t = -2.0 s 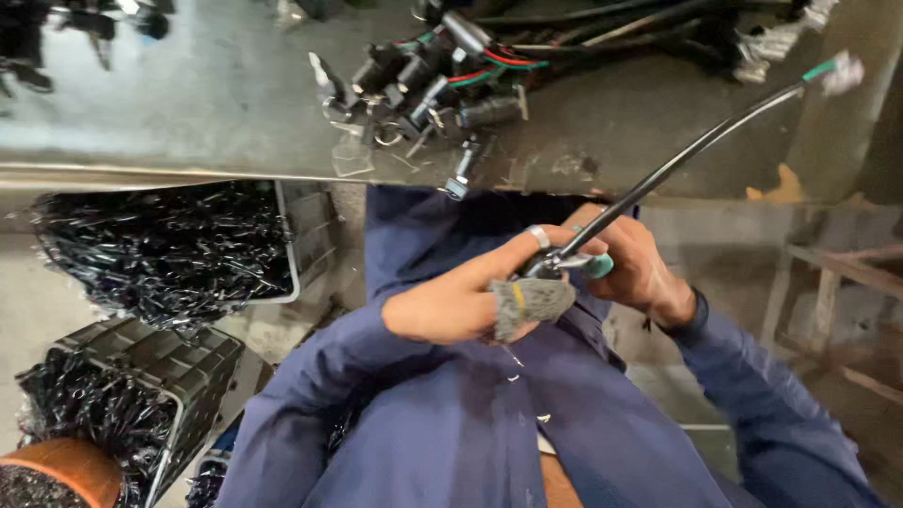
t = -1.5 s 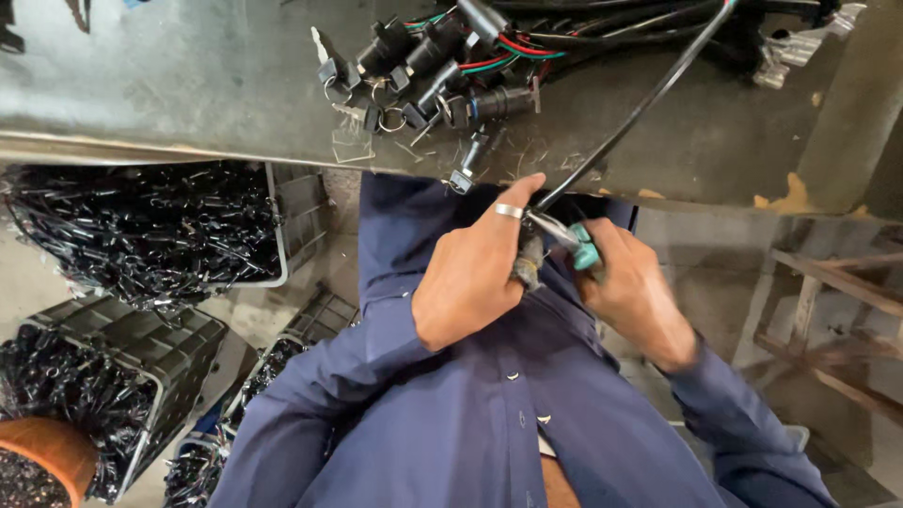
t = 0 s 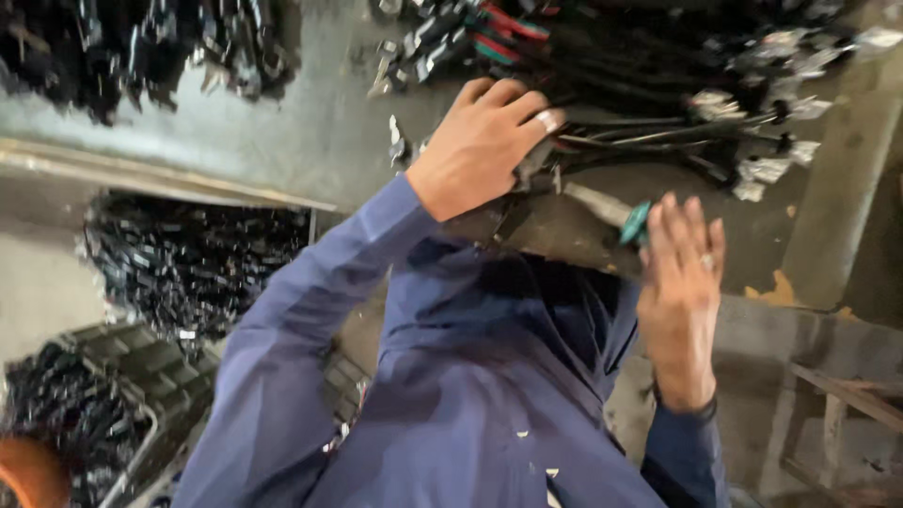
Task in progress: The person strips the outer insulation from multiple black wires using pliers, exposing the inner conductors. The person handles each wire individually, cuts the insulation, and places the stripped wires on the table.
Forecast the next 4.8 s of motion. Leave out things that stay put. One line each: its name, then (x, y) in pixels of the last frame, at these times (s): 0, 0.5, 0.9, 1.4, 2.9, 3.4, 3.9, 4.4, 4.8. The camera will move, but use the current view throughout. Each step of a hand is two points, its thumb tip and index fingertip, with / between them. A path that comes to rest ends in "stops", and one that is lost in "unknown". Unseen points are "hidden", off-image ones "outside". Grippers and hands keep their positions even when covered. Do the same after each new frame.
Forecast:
teal-handled needle-nose pliers: (634, 223) (646, 170) stops
black cable with key switch: (621, 137) (706, 260) (705, 234) (715, 281) (690, 298) (718, 304) (725, 301) (714, 259) (616, 193)
left hand: (516, 160)/(556, 119) (643, 311)/(664, 295) (598, 323)/(625, 292) (573, 333)/(606, 298) (571, 313)/(581, 282) (582, 311)/(590, 280) (580, 307)/(595, 276) (574, 295)/(595, 253) (564, 278)/(559, 226)
right hand: (651, 242)/(656, 201) (807, 182)/(785, 123) (844, 126)/(841, 170) outside/(901, 237) (600, 308)/(639, 264) (601, 304)/(622, 251) (600, 299)/(622, 252) (599, 277)/(618, 238) (562, 294)/(569, 250)

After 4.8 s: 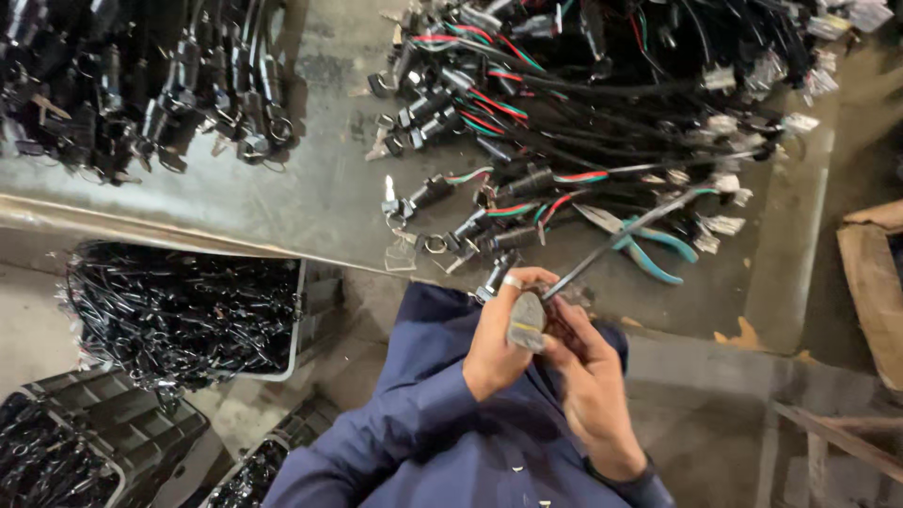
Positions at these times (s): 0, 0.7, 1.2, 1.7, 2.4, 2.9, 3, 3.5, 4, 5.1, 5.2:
teal-handled needle-nose pliers: (628, 234) (628, 234) (648, 291) (586, 351) (573, 353) (556, 363) (546, 360) (539, 363) (539, 377) (595, 322) (590, 265)
black cable with key switch: (600, 254) (663, 301) (588, 242) (624, 335) (571, 273) (576, 274) (577, 275) (577, 279) (574, 289) (336, 216) hidden
left hand: (557, 332)/(551, 284) (589, 327)/(584, 290) (534, 298)/(523, 279) (550, 356)/(565, 306) (527, 348)/(524, 323) (500, 343)/(500, 322) (497, 329)/(497, 317) (492, 343)/(495, 312) (502, 362)/(514, 319) (398, 252)/(383, 188) (400, 227)/(400, 174)
right hand: (555, 346)/(559, 304) (584, 323)/(581, 300) (625, 304)/(662, 292) (591, 370)/(583, 330) (595, 383)/(585, 338) (567, 381)/(563, 354) (561, 380)/(559, 356) (532, 390)/(541, 359) (531, 384)/(539, 360) (585, 331)/(590, 304) (586, 299)/(604, 260)

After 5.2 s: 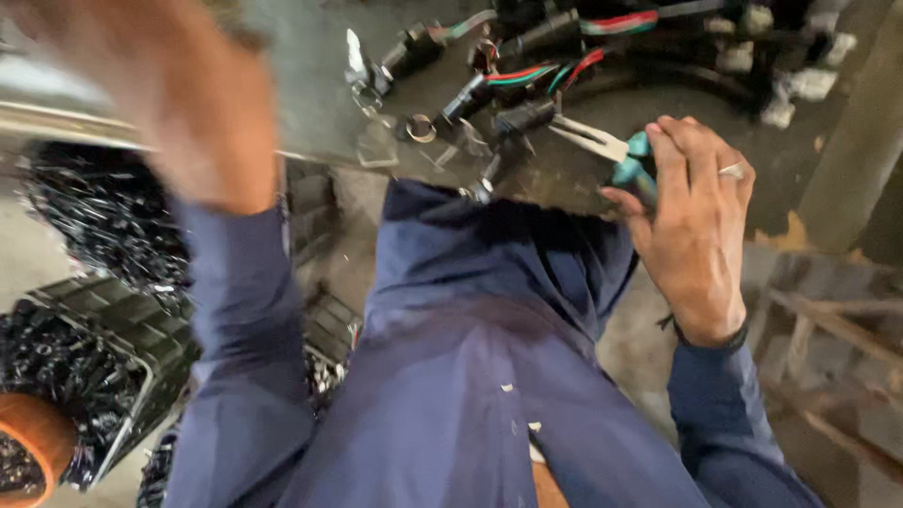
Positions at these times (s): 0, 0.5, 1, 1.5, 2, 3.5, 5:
teal-handled needle-nose pliers: (632, 159) (625, 133) (642, 117) stops
black cable with key switch: hidden outside (774, 245) (740, 273) (718, 201) (744, 239) (628, 160)
left hand: (373, 119)/(362, 33) (595, 8)/outside (620, 294)/(673, 269) (612, 312)/(654, 275) (607, 271)/(619, 245) (588, 273)/(615, 220) (547, 206)/(567, 211)
right hand: (619, 201)/(649, 150) (655, 171)/(655, 130) (837, 128)/(851, 79) outside/(900, 182) (881, 205)/(836, 200) (631, 243)/(638, 232) (656, 195)/(697, 145)

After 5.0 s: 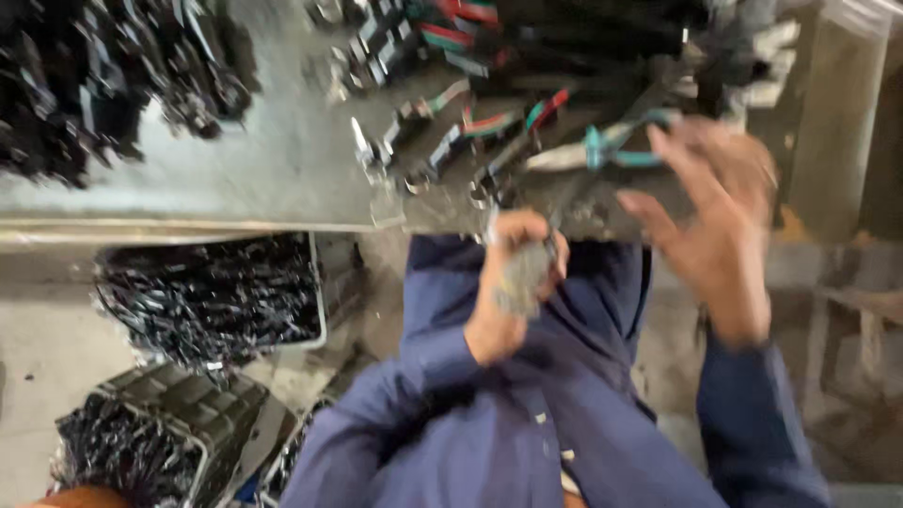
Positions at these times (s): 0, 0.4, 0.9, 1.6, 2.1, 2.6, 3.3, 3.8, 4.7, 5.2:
teal-handled needle-nose pliers: (598, 148) (654, 278) (585, 271) (572, 280) (549, 292) (533, 295) (552, 309) (548, 300) (582, 155) (561, 147)
black cable with key switch: (586, 183) (556, 122) (648, 236) (572, 186) (566, 188) (556, 191) (584, 230) (569, 200) hidden hidden
black cable with key switch: hidden hidden hidden hidden hidden hidden hidden hidden (564, 78) (670, 269)
left hand: (520, 235)/(539, 237) (502, 208)/(516, 195) (534, 273)/(552, 244) (525, 285)/(519, 264) (487, 267)/(487, 249) (480, 279)/(480, 244) (525, 339)/(547, 295) (482, 291)/(479, 243) (545, 139)/(572, 77) (590, 304)/(616, 270)
right hand: (609, 212)/(636, 163) (607, 293)/(619, 268) (592, 277)/(579, 247) (593, 310)/(574, 261) (562, 306)/(559, 281) (532, 317)/(531, 286) (529, 311)/(530, 288) (537, 305)/(546, 286) (611, 181)/(628, 131) (855, 207)/(824, 187)

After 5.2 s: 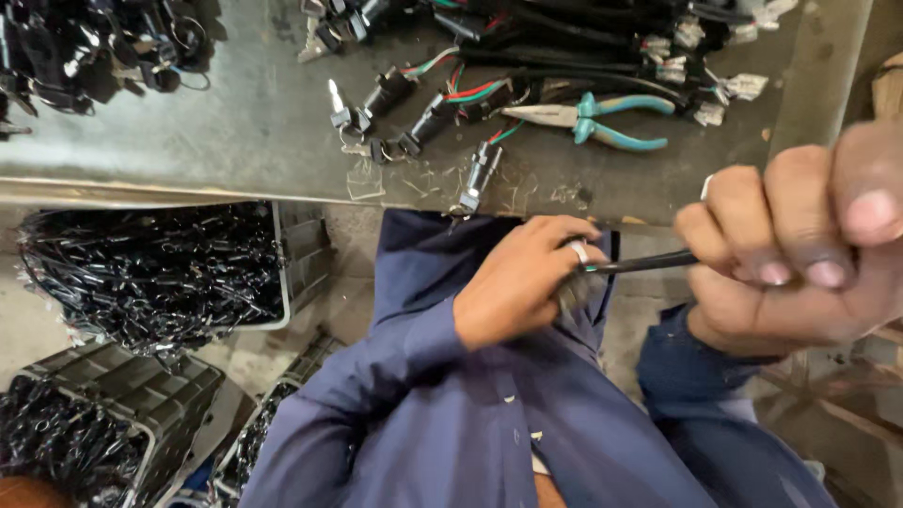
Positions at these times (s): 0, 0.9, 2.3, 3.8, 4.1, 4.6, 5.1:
teal-handled needle-nose pliers: (587, 119) (587, 119) (587, 119) (578, 266) (576, 272) (557, 270) (541, 281)
black cable with key switch: (677, 260) (689, 175) (625, 165) (651, 228) (569, 168) (558, 175) (561, 175)
left hand: (589, 292)/(619, 258) (543, 257)/(549, 205) (542, 256)/(546, 207) (534, 279)/(544, 229) (519, 278)/(527, 230) (517, 268)/(508, 251) (484, 256)/(483, 235)
right hand: (878, 204)/(849, 182) (587, 241)/(587, 225) (539, 275)/(537, 243) (582, 273)/(576, 241) (591, 297)/(576, 241) (576, 297)/(562, 257) (553, 295)/(555, 277)

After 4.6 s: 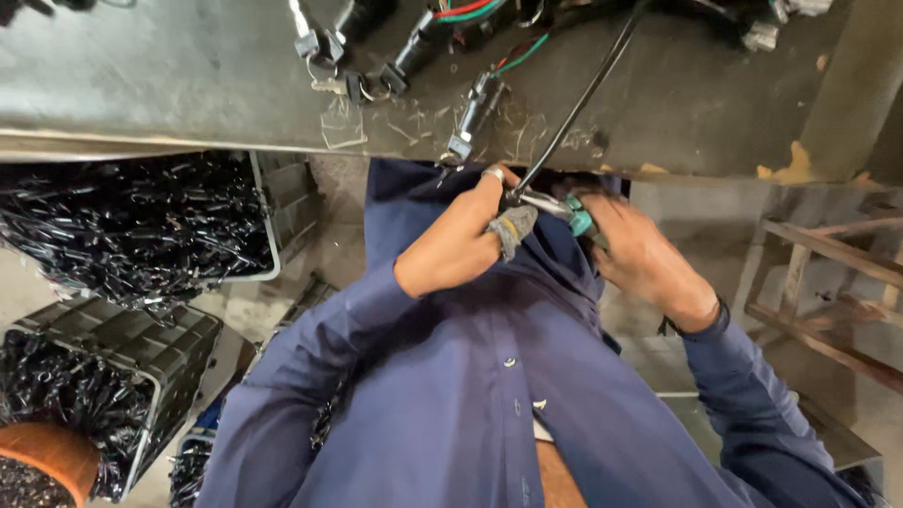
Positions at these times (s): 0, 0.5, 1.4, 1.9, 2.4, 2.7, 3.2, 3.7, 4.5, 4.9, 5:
teal-handled needle-nose pliers: (577, 217) (559, 230) (557, 240) (626, 100) outside outside stops
black cable with key switch: (581, 102) (583, 101) (615, 144) hidden hidden hidden hidden hidden hidden hidden hidden
black cable with key switch: hidden hidden hidden hidden outside outside (749, 185) (857, 201) (729, 191) (748, 166) (720, 96)
left hand: (529, 215)/(518, 195) (491, 202)/(489, 177) (505, 273)/(518, 209) (229, 41)/outside outside (509, 30)/outside (589, 244)/(621, 215) (615, 241)/(639, 215) (579, 235)/(591, 186) (578, 216)/(583, 156) (559, 207)/(569, 147)
right hand: (593, 245)/(579, 200) (567, 243)/(570, 223) (537, 240)/(534, 216) (614, 155)/(647, 100) (631, 46)/outside (671, 28)/outside outside unknown

